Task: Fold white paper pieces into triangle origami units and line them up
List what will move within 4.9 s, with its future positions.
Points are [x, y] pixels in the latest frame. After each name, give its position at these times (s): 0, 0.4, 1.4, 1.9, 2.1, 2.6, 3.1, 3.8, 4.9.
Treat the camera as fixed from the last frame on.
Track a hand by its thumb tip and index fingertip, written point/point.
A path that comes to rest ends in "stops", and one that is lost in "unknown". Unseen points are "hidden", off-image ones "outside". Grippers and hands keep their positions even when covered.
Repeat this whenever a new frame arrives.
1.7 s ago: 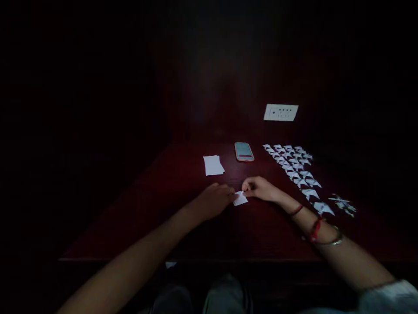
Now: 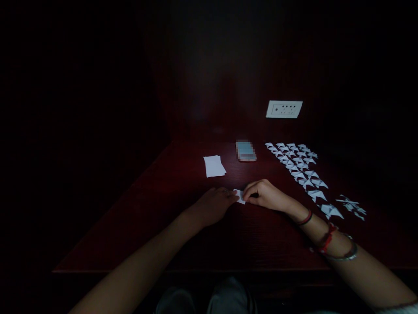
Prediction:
left hand: [228, 203]/[242, 199] [230, 203]/[243, 198] [229, 204]/[243, 199] [229, 204]/[243, 198] [227, 204]/[242, 199] [227, 204]/[243, 199] [228, 203]/[242, 198] [238, 201]/[239, 201] [233, 202]/[244, 199]
right hand: [249, 199]/[244, 204] [250, 201]/[245, 206] [246, 201]/[244, 204] [248, 203]/[247, 207] [251, 205]/[245, 207] [252, 201]/[242, 202] [258, 201]/[250, 205] [253, 199]/[246, 199] [250, 205]/[245, 204]

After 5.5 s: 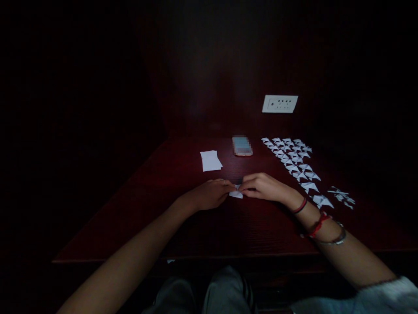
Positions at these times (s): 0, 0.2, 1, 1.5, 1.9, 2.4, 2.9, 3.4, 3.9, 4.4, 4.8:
right hand: [246, 194]/[240, 195] [245, 189]/[240, 192] [245, 186]/[244, 188] [245, 185]/[243, 187] [245, 182]/[245, 184] [247, 192]/[239, 193] [248, 192]/[239, 194] [249, 183]/[242, 181] [244, 185]/[243, 185] stops

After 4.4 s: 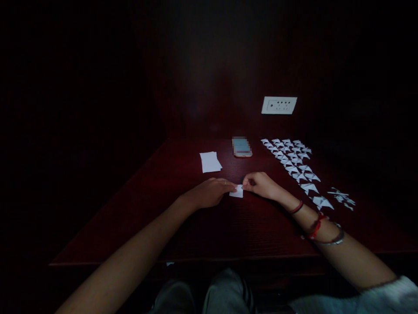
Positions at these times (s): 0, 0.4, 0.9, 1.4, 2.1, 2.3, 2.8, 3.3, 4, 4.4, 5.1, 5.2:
right hand: [244, 187]/[244, 188] [244, 187]/[242, 189] [246, 190]/[243, 192] [246, 191]/[244, 193] [250, 190]/[241, 194] [251, 191]/[243, 194] [252, 184]/[244, 182] [246, 189]/[239, 189] [250, 192]/[240, 195] [257, 181]/[248, 180] [248, 194]/[237, 196] [248, 194]/[238, 197]

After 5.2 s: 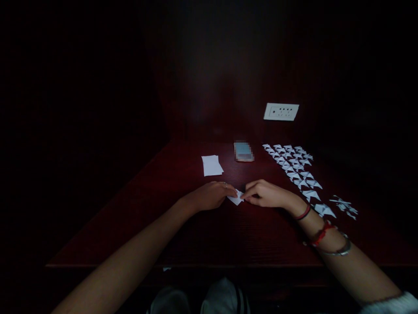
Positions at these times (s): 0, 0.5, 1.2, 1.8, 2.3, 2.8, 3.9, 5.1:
right hand: [249, 199]/[240, 202] [251, 199]/[239, 201] [246, 196]/[240, 197] [243, 189]/[243, 193] [243, 188]/[242, 192] [241, 188]/[242, 191] [245, 195]/[239, 196] [254, 191]/[247, 192]

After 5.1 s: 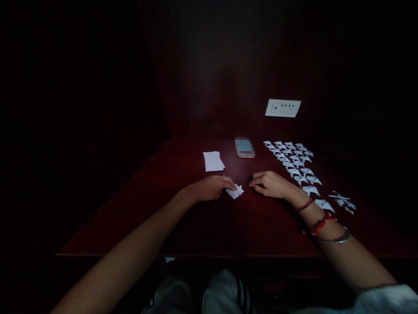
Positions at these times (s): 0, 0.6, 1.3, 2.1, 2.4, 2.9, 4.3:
left hand: [222, 187]/[241, 191] [225, 189]/[240, 187] [223, 188]/[240, 189] [222, 187]/[239, 189] [227, 188]/[237, 186] [230, 194]/[240, 190] [234, 196]/[242, 190]
right hand: [255, 186]/[247, 187] [249, 189]/[241, 190] [251, 188]/[240, 187] [252, 186]/[244, 186] [248, 186]/[240, 183] [244, 189]/[245, 186] [245, 186]/[244, 180]

